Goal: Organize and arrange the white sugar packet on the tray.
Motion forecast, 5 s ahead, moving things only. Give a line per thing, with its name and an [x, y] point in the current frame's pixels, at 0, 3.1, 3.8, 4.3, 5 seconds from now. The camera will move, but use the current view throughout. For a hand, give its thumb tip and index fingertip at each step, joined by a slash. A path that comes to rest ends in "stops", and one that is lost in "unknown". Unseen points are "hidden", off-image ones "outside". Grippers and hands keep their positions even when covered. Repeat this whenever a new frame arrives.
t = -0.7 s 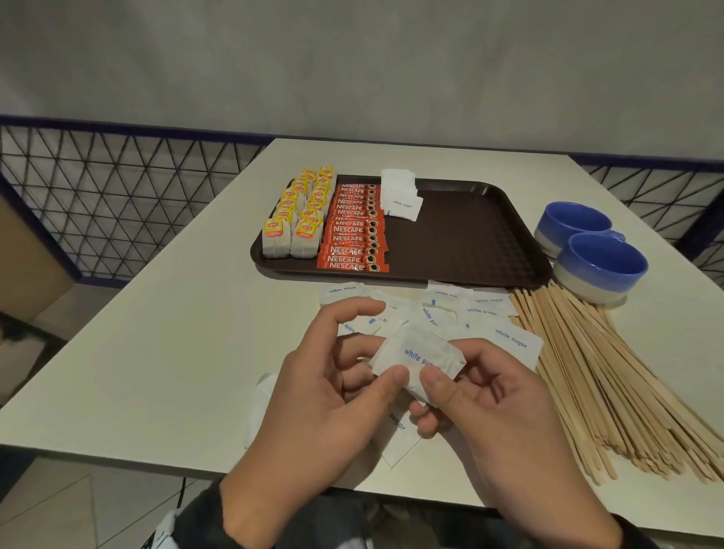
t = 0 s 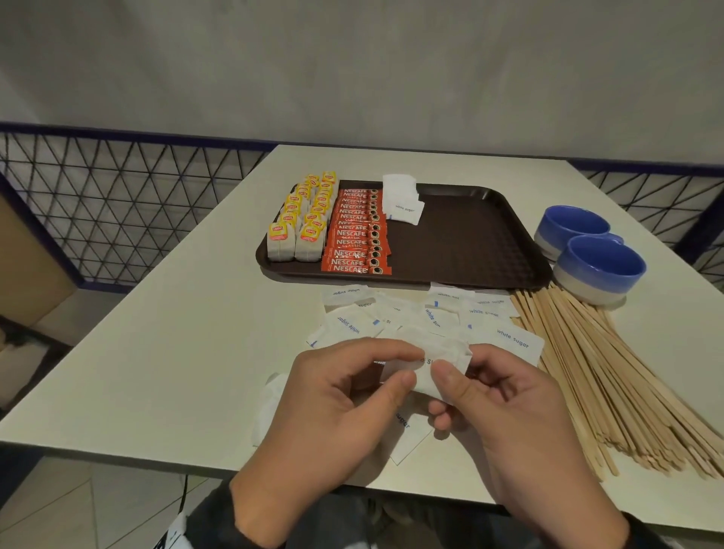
small stack of white sugar packets: [428, 362] [403, 210] [401, 216] stops
left hand: [410, 380]/[423, 362] [259, 378]/[265, 352] [287, 366]/[274, 340] [301, 371]/[282, 374] [303, 356]/[313, 335]
right hand: [435, 377]/[430, 373] [389, 198]/[402, 182] [341, 340]/[332, 300] [356, 337]/[340, 285] [414, 322]/[407, 319]

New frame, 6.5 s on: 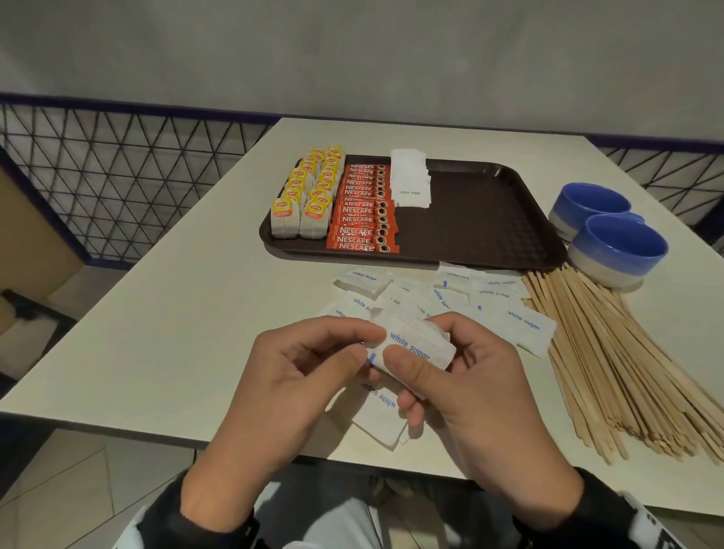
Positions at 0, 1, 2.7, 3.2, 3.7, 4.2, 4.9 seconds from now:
small stack of white sugar packets: [412, 345] [402, 342] hidden hidden [411, 203] stops
small stack of white sugar packets: [382, 415] [382, 415] hidden hidden hidden [386, 376] [330, 324]
left hand: [362, 357]/[380, 338] [387, 371]/[380, 341] unknown
right hand: [393, 357]/[399, 343] [418, 348]/[404, 341] unknown

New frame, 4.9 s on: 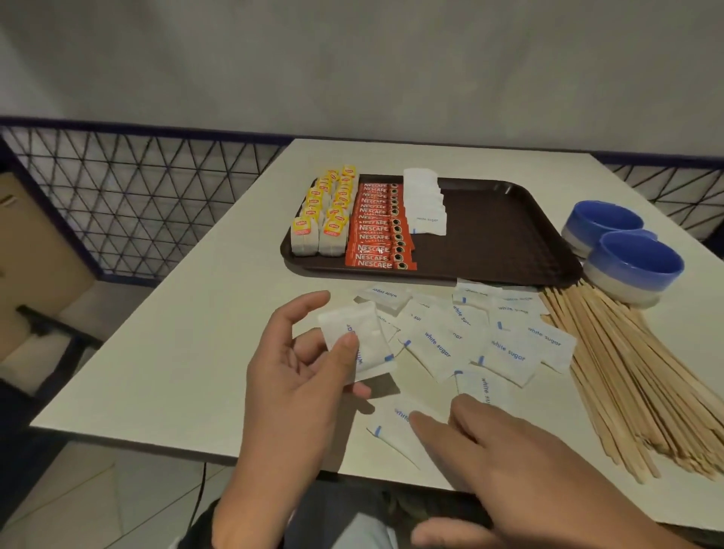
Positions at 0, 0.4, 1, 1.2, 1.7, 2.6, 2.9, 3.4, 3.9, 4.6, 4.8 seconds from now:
small stack of white sugar packets: [356, 341] [374, 363] [428, 397] [434, 401] [444, 381] [441, 337] [445, 216] [436, 230] [430, 236] stops
left hand: [349, 339]/[330, 299] [375, 360]/[379, 341] [409, 392]/[428, 354] [412, 371]/[424, 335] [420, 397]/[408, 321] [407, 389]/[393, 318] [395, 389]/[396, 356] [393, 375]/[400, 351] [404, 374]/[395, 358] unknown
right hand: [400, 510]/[389, 399] [458, 428]/[448, 431] [433, 425]/[443, 349] [423, 422]/[429, 376] [446, 415]/[448, 362] [442, 329]/[451, 338] [448, 212]/[450, 208] [432, 224]/[434, 203] [420, 242]/[427, 195] unknown

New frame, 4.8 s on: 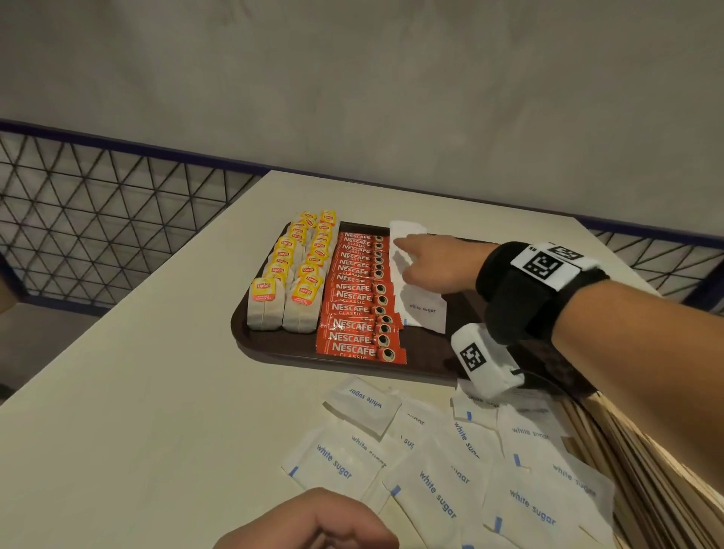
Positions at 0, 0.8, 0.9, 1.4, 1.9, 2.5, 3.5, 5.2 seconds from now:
small stack of white sugar packets: [363, 405] [363, 405] [363, 405] [363, 405] [363, 405] [374, 415] outside hidden

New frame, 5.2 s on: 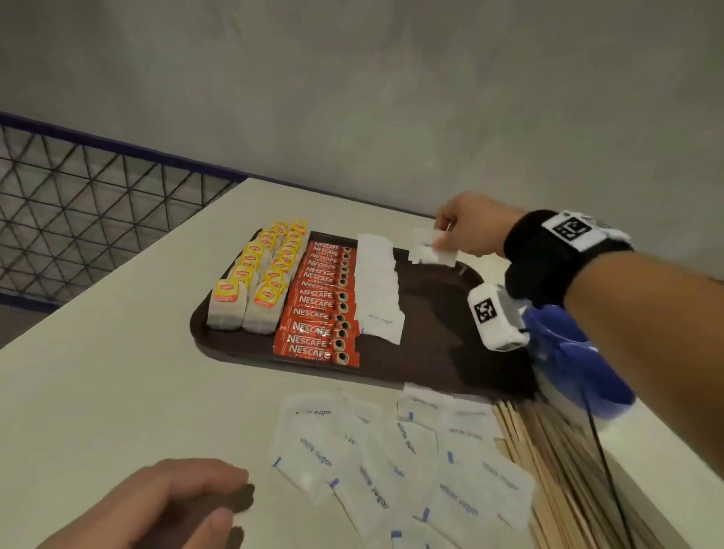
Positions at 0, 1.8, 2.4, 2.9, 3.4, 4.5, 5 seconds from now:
small stack of white sugar packets: [311, 447] hidden [285, 410] [258, 424] [260, 405] hidden hidden

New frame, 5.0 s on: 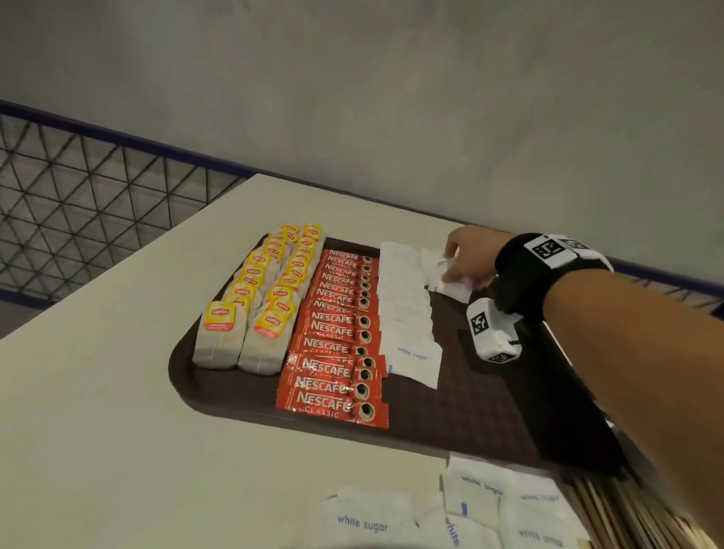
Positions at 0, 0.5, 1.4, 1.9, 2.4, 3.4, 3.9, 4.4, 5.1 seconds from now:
small stack of white sugar packets: hidden hidden [242, 504] [248, 471] [271, 450] [272, 505] [361, 417] hidden hidden

